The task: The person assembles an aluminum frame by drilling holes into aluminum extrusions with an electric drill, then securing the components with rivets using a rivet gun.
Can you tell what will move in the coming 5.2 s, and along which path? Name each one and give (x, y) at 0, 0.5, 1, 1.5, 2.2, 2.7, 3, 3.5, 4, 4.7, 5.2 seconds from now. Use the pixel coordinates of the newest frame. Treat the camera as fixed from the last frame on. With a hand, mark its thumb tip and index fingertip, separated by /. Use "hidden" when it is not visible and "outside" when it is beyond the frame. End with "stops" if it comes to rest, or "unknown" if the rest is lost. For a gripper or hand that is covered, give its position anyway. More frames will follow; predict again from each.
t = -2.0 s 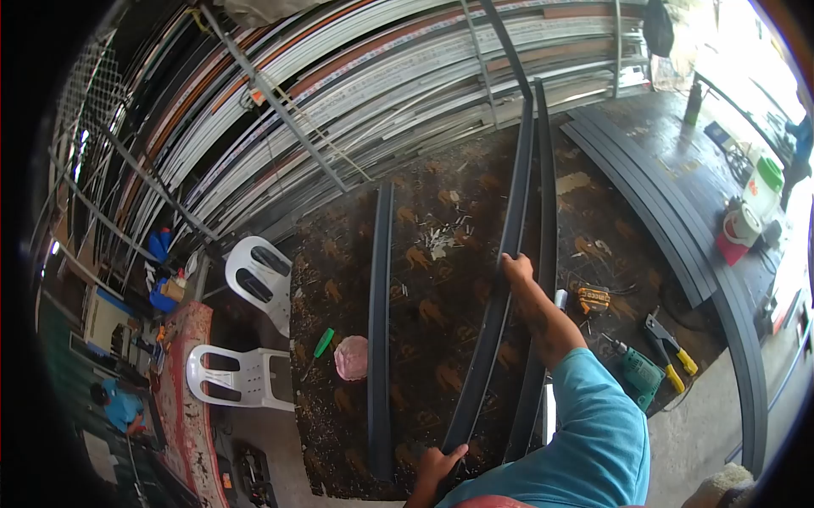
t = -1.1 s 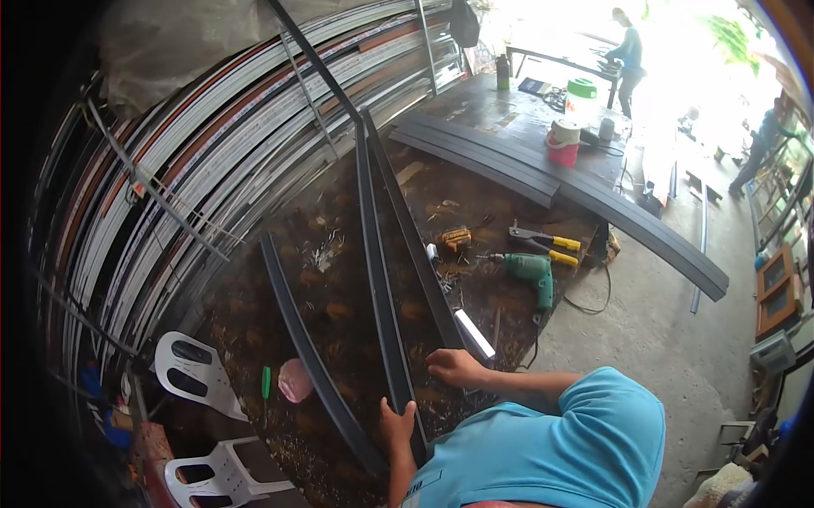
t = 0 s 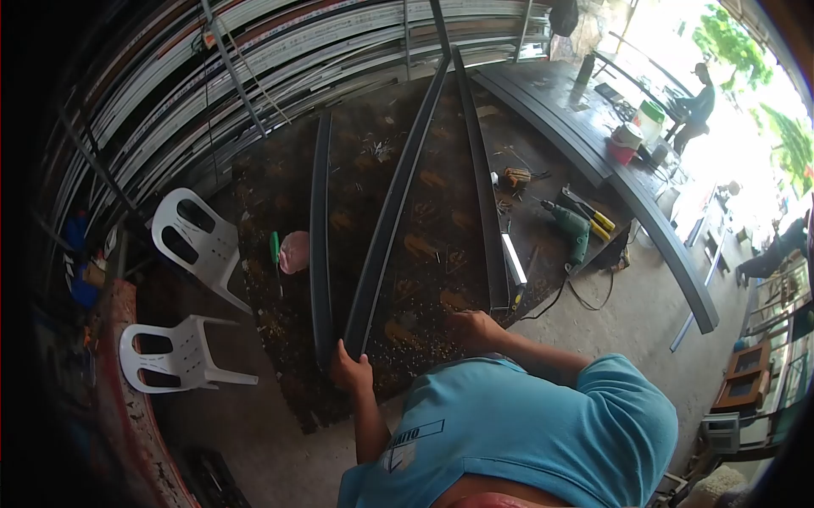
short dark aluminum extrusion with printed film: (320, 241) (318, 238) (310, 231) (337, 241) (344, 230) outside (252, 50) (315, 151) (290, 172) (269, 180) (253, 356)
left hand: (365, 357)/(340, 341) (344, 348)/(321, 344) (304, 331)/(301, 336) (364, 336)/(366, 327) (371, 467)/(349, 453) outside unknown
right hand: (452, 335)/(449, 325) (464, 308)/(462, 296) (466, 302)/(465, 297) (451, 327)/(447, 319) (345, 234)/(316, 205) (202, 67)/(202, 26) unknown

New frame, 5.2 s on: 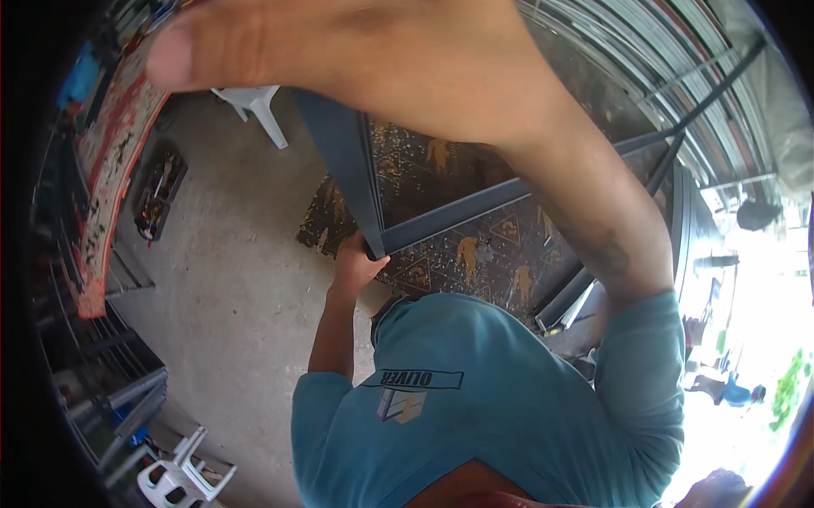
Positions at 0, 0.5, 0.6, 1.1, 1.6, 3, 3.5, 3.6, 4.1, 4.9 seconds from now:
short dark aluminum extrusion with printed film: (333, 133) (129, 81) (117, 105) (121, 129) (150, 107) (185, 206) (207, 295) (224, 308) (300, 311) (349, 273)
green electric drill: (624, 329) (624, 329) (624, 329) (624, 329) (624, 329) (655, 325) (497, 229) (483, 223) (473, 217) (471, 210)
left hand: (385, 260)/(377, 234) (393, 257)/(383, 235) (397, 257)/(389, 236) (396, 256)/(384, 228) (352, 272)/(340, 252) (395, 256)/(385, 238) (391, 258)/(382, 245) (397, 253)/(386, 239) (399, 238)/(379, 226) (395, 232)/(383, 225)
right hand: outside (303, 255)/outside (340, 292)/outside (376, 290)/(465, 2) (372, 301)/(448, 48) (650, 348)/(638, 325) (518, 224)/(496, 226) (503, 219)/(484, 222) (490, 214)/(473, 220) (478, 228)/(465, 214)

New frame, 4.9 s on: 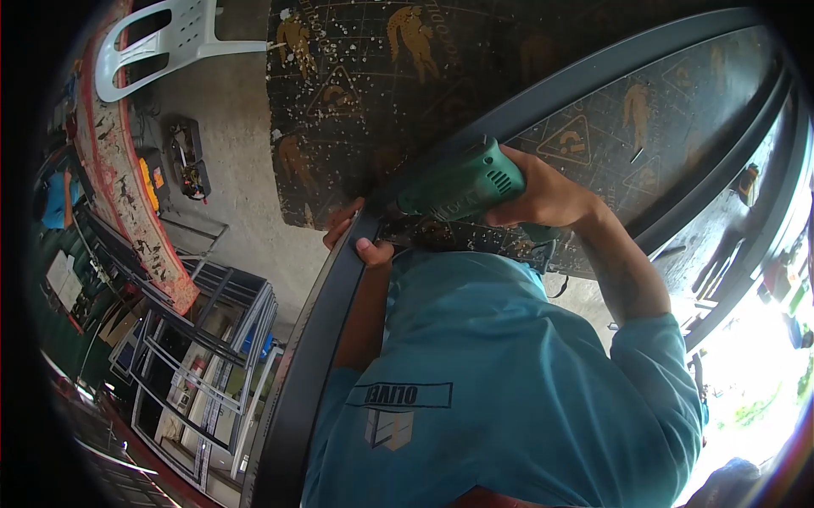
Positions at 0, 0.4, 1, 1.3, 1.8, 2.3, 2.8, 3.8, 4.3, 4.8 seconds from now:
short dark aluminum extrusion with printed film: (309, 362) (320, 348) (325, 338) (324, 345) (324, 339) (321, 331) (322, 337) (319, 356) (318, 359) (304, 358)
green electric drill: (471, 185) (450, 185) (439, 208) (440, 221) (434, 245) (430, 250) (440, 202) (427, 219) (398, 248) (367, 247)
left hand: (360, 237)/(347, 221) (355, 234)/(342, 221) (353, 231)/(340, 222) (348, 230)/(334, 223) (347, 235)/(331, 223) (345, 234)/(327, 222) (357, 241)/(332, 227) (372, 231)/(334, 220) (365, 232)/(331, 225) (359, 228)/(328, 218)
right hand: (487, 217)/(471, 170) (476, 221)/(462, 170) (457, 242)/(439, 176) (449, 255)/(435, 185) (449, 275)/(421, 205) (441, 279)/(407, 211) (454, 240)/(447, 182) (456, 256)/(448, 202) (435, 271)/(405, 210) (425, 258)/(375, 207)

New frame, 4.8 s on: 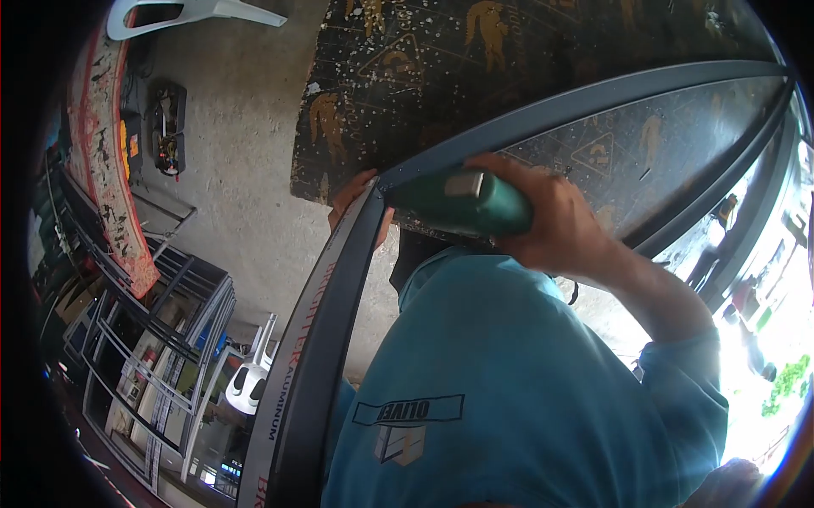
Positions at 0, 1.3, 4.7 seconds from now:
short dark aluminum extrusion with printed film: (312, 349) (213, 278) hidden
green electric drill: (464, 203) (680, 298) (682, 325)
right hand: (505, 229)/(473, 164) (676, 335)/(681, 310) unknown

